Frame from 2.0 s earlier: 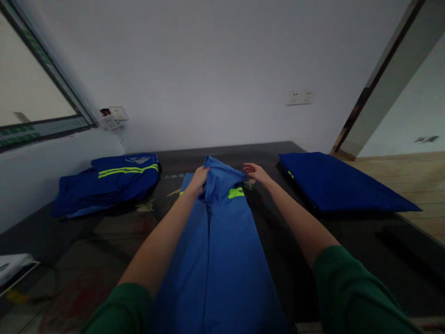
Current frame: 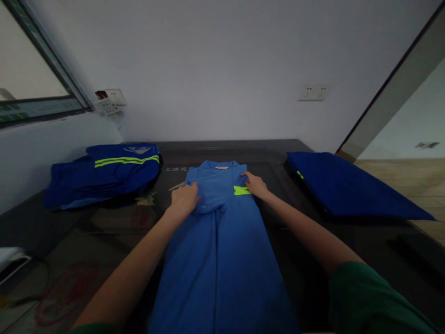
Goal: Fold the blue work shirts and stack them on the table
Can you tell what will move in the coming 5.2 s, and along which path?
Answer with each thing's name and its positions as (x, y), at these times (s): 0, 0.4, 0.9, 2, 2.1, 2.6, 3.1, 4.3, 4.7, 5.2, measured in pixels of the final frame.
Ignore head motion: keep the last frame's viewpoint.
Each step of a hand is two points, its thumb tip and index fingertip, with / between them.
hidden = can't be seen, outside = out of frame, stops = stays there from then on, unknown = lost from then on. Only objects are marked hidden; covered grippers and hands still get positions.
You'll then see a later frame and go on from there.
light blue work shirt: (221, 238) (221, 240) (221, 243) (222, 258) (222, 259) (222, 260) (223, 260) (223, 257) stops
left hand: (204, 199)/(202, 188) (218, 215)/(223, 199) (210, 209)/(220, 200) (213, 208)/(214, 208) (215, 211)/(215, 208) (211, 206)/(212, 207) (209, 210)/(216, 207) (209, 216)/(214, 216) (209, 218)/(213, 218) (211, 220)/(214, 220)

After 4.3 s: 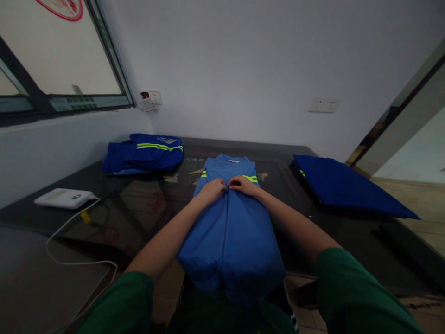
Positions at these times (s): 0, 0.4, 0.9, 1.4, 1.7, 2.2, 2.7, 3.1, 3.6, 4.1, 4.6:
left hand: (222, 191)/(226, 193) (222, 193)/(225, 194) (224, 195)/(226, 195) (224, 192)/(226, 193) (223, 193)/(226, 194) (234, 187)/(230, 186) (231, 184)/(231, 185) (234, 186)/(230, 188) (230, 187)/(231, 186) (231, 189)/(229, 177) (231, 190)/(221, 176)
right hand: (230, 188)/(227, 186) (228, 186)/(228, 187) (227, 185)/(228, 186) (228, 183)/(229, 183) (228, 183)/(228, 177) (237, 181)/(234, 181) (239, 182)/(237, 181) (238, 182)/(237, 180) (238, 182)/(237, 180) (238, 182)/(237, 180) (239, 181)/(237, 175)

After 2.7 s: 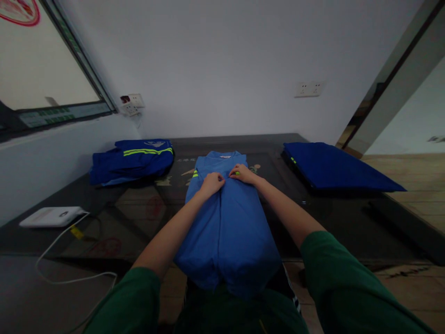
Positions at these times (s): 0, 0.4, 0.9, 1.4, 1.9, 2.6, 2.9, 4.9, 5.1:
light blue work shirt: (225, 218) (226, 218) (226, 218) (226, 219) (227, 220) (226, 219) (226, 219) (228, 232) (226, 229)
left hand: (223, 181)/(223, 181) (226, 182)/(223, 185) (223, 183)/(223, 182) (223, 185)/(221, 174) (224, 186)/(213, 174) (225, 187)/(225, 177) (225, 188)/(224, 177) (165, 318)/(182, 302) (174, 307)/(186, 303)
right hand: (231, 177)/(229, 177) (231, 177)/(230, 176) (231, 178)/(229, 176) (231, 178)/(230, 175) (231, 176)/(229, 170) (227, 176)/(227, 170) (227, 176)/(227, 169) (327, 309)/(311, 295) (297, 307)/(282, 288)

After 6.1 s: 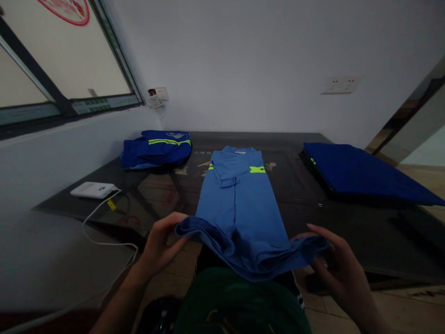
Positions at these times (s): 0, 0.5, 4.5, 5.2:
light blue work shirt: (238, 213) (239, 212) (234, 201) (235, 202)
left hand: (188, 232)/(185, 218) (179, 244)/(189, 245) (210, 168)/(210, 166) (213, 165)/(214, 158)
right hand: (308, 253)/(303, 230) (307, 255)/(299, 255) (261, 166)/(262, 159) (260, 162)/(263, 154)

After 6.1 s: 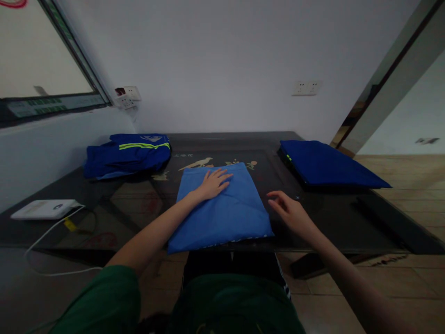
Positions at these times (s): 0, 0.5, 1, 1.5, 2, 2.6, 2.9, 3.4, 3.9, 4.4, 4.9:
left hand: (227, 183)/(231, 176) (241, 189)/(243, 180) (233, 207)/(237, 195) (211, 254)/(221, 226) (203, 178)/(204, 171) (203, 179)/(203, 173) (216, 179)/(218, 173) (191, 174)/(187, 167) (217, 219)/(224, 206) (222, 234)/(220, 203) (225, 235)/(223, 204)
right hand: (266, 206)/(262, 200) (271, 239)/(266, 225) (272, 213)/(263, 206) (252, 230)/(249, 212) (237, 178)/(238, 170) (238, 178)/(238, 171) (222, 178)/(221, 171) (225, 177)/(225, 171) (229, 211)/(225, 199) (233, 220)/(230, 204) (229, 232)/(225, 210)

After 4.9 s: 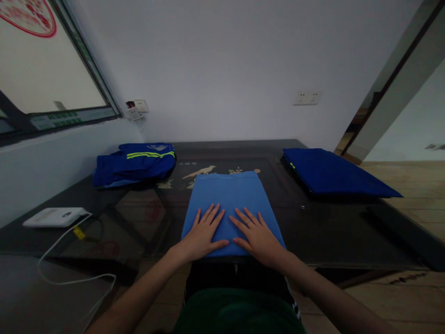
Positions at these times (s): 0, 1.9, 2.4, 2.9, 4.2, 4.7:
light blue work shirt: (231, 212) (311, 159) (335, 163) (339, 165) (321, 161) (321, 161)
dark blue shirt with neon stripes: (136, 163) (136, 163) (136, 163) (136, 163) (136, 163) (143, 150)
left hand: (229, 243)/(227, 211) (266, 145)/(271, 144) (298, 148)/(296, 146) (306, 163)/(308, 157) (153, 177)/(153, 173) (152, 122)/(157, 121)

